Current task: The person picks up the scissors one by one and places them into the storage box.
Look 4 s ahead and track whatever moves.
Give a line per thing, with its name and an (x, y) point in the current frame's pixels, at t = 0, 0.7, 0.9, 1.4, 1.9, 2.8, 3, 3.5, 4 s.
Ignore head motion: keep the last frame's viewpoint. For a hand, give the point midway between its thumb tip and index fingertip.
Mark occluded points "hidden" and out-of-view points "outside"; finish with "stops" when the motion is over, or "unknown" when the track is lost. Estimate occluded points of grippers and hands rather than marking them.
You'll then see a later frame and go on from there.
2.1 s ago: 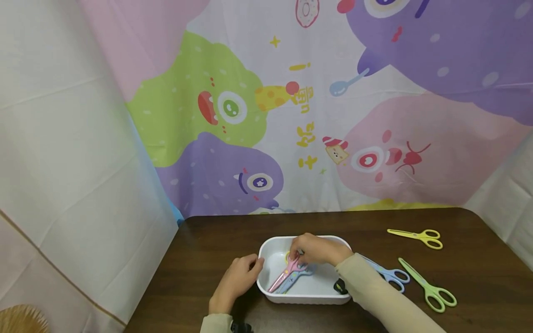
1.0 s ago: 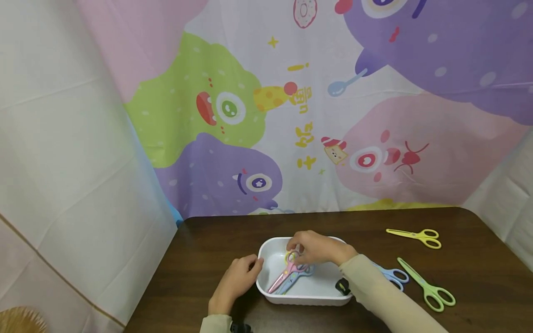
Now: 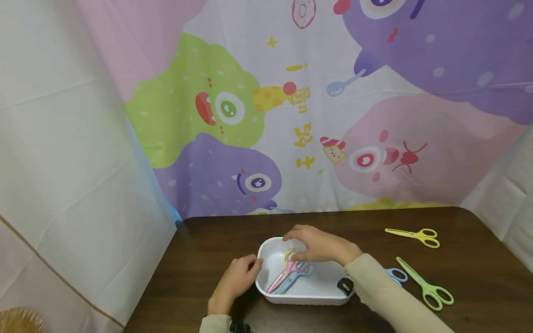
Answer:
right hand: (285, 245) (287, 239) (290, 238) (298, 237) (301, 235) (309, 236) (311, 236) (313, 238) (319, 240)

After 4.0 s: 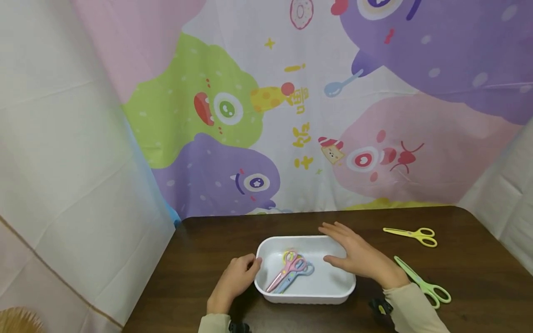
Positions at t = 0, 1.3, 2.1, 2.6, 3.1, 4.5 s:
right hand: (317, 240) (333, 247) (347, 250) (358, 251) (366, 254) (393, 270)

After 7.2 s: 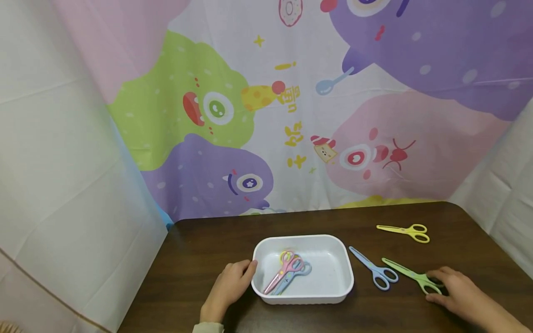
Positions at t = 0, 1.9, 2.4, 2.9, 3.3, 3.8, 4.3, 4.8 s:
right hand: (414, 280) (417, 279) (418, 277) (417, 277) (418, 275) (418, 275) (418, 272) (417, 269)

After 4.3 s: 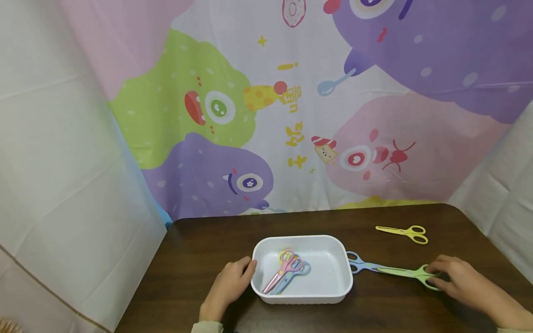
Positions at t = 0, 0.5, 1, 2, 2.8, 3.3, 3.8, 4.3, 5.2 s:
green scissors: (414, 274) (414, 271) (413, 265) (404, 256) (400, 252) (396, 249) (392, 247) (388, 245) (380, 242)
right hand: (416, 273) (415, 270) (414, 265) (406, 256) (401, 250) (398, 248) (394, 245) (390, 242) (381, 239)

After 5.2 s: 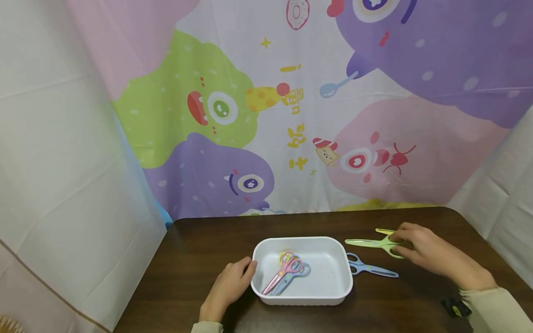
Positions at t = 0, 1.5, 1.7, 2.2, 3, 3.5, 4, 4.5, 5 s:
green scissors: (380, 244) (367, 242) (365, 242) (360, 241) (353, 242) (348, 241) (344, 240) (338, 241) (337, 243)
right hand: (381, 241) (369, 239) (368, 239) (361, 237) (354, 237) (349, 236) (345, 235) (340, 235) (339, 239)

